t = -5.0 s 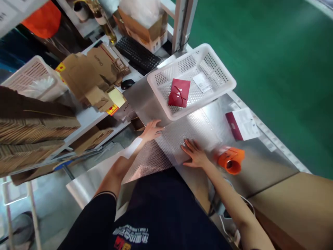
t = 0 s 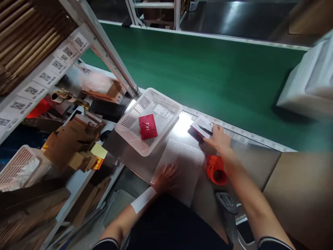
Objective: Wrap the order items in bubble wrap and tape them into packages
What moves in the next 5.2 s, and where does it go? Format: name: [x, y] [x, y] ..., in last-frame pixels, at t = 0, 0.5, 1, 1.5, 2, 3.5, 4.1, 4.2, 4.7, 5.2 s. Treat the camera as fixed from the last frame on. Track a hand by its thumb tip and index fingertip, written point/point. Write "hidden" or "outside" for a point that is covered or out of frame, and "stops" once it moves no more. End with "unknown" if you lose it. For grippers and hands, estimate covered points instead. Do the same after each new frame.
black utility knife: [207, 131] [179, 152] [180, 152] [196, 168] [193, 157] [193, 162] [192, 155] [192, 155] [189, 157] [185, 169]
red and white product box: [202, 130] [181, 151] [177, 151] [187, 154] [183, 150] [149, 121] [147, 124] stops
bubble wrap strip: [180, 170] [176, 178] [176, 177] [172, 171] [174, 172] [175, 168] stops
left hand: [178, 187]/[180, 172] [178, 185]/[180, 173] [177, 185]/[181, 172] [175, 164]/[183, 154] [177, 158]/[190, 147] [161, 126]/[163, 113] [190, 150]/[198, 151] stops
right hand: [202, 138]/[213, 127] [180, 158]/[183, 144] [178, 159]/[185, 144] [189, 171]/[194, 166] [191, 162]/[195, 156] [191, 167]/[195, 161] [186, 163]/[193, 154] [187, 163]/[193, 154] [184, 166]/[189, 157] [179, 180]/[184, 170]

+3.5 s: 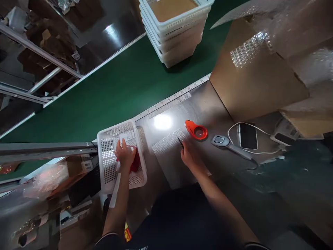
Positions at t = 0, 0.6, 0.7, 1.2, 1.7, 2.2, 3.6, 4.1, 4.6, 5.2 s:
black utility knife: [181, 143] [176, 139] [176, 139] [177, 142] [184, 153] hidden hidden outside [175, 142] [163, 134]
bubble wrap strip: [176, 161] [177, 159] [178, 160] [177, 158] [176, 159] [180, 158] [169, 157] [174, 164] [182, 173] [177, 167]
narrow bubble wrap piece: hidden hidden hidden hidden hidden hidden [303, 46] outside hidden hidden
left hand: [135, 147]/[126, 139] [171, 137]/[176, 132] [171, 137]/[176, 132] [171, 137]/[175, 131] [172, 137]/[174, 131] [170, 137]/[173, 131] [163, 143]/[163, 142] unknown
right hand: [183, 148]/[181, 140] [179, 148]/[176, 138] [179, 148]/[176, 138] [180, 152]/[177, 142] [188, 165]/[184, 154] [221, 218]/[217, 205] [319, 44]/[327, 25] outside [176, 148]/[174, 149] [167, 136]/[163, 133]

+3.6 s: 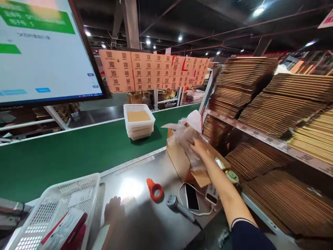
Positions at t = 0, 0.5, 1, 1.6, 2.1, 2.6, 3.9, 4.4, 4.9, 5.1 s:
black utility knife: hidden [214, 152] [132, 196] [125, 192] [160, 166] [161, 174] stops
red and white product box: [63, 230] [63, 230] [63, 230] [63, 230] [63, 230] [64, 228] [123, 195] [124, 196] [130, 196] [128, 199]
bubble wrap strip: [121, 226] [125, 233] [130, 241] [127, 249] [119, 230] [119, 243] outside outside [125, 229] [123, 231]
right hand: [190, 143]/[191, 138] [197, 150]/[198, 142] [130, 203]/[129, 206] [126, 196]/[123, 192] [157, 171]/[158, 171] [79, 211]/[71, 209] [122, 201]/[121, 185] [119, 192]/[122, 182] [129, 182]/[126, 184] [128, 184]/[125, 187]

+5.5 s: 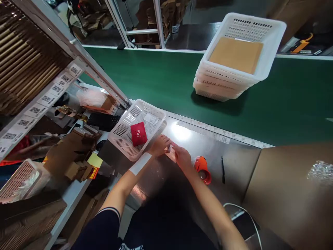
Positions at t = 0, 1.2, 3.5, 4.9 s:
red and white product box: [171, 151] [160, 158] [160, 169] [162, 162]
bubble wrap strip: [155, 172] [147, 180] [145, 185] [153, 177]
left hand: [168, 150]/[172, 143] [157, 174]/[160, 166] [154, 174]/[154, 169] [155, 184]/[153, 171]
right hand: [176, 152]/[171, 149] [160, 169]/[161, 153] [153, 171]/[154, 165] [159, 171]/[159, 155]

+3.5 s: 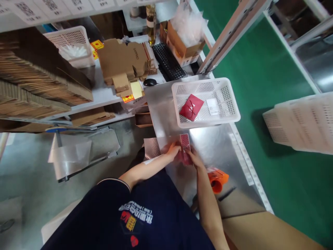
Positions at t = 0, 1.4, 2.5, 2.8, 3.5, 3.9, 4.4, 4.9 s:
red and white product box: [186, 149] [188, 145] [175, 152] [170, 147] [172, 150] stops
left hand: [181, 149]/[184, 146] [172, 154]/[178, 145] [160, 150]/[156, 149] [159, 150]/[156, 149] [169, 149]/[172, 142] [171, 152]/[177, 146] [167, 141]/[168, 141] [165, 142]/[167, 143]
right hand: [185, 148]/[185, 143] [183, 150]/[195, 140] [167, 156]/[171, 146] [167, 152]/[172, 149] unknown

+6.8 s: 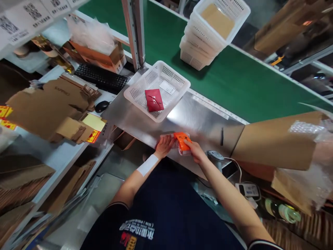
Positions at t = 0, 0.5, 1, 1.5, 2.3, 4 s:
red and white product box: [174, 141] [173, 139] [176, 138] [182, 145] [181, 146] hidden
orange tape dispenser: [183, 142] [185, 157] [182, 154] [186, 163] [186, 167] hidden
bubble wrap strip: [174, 141] [173, 139] [176, 138] [182, 145] [181, 146] hidden
left hand: [170, 146]/[174, 139] [170, 143]/[171, 133] [171, 147]/[174, 134] [183, 149]/[178, 142] [183, 152]/[179, 140] unknown
right hand: [181, 139]/[181, 145] [182, 155]/[182, 161] [180, 154]/[181, 158] [184, 162]/[186, 166] [188, 165]/[188, 167] unknown

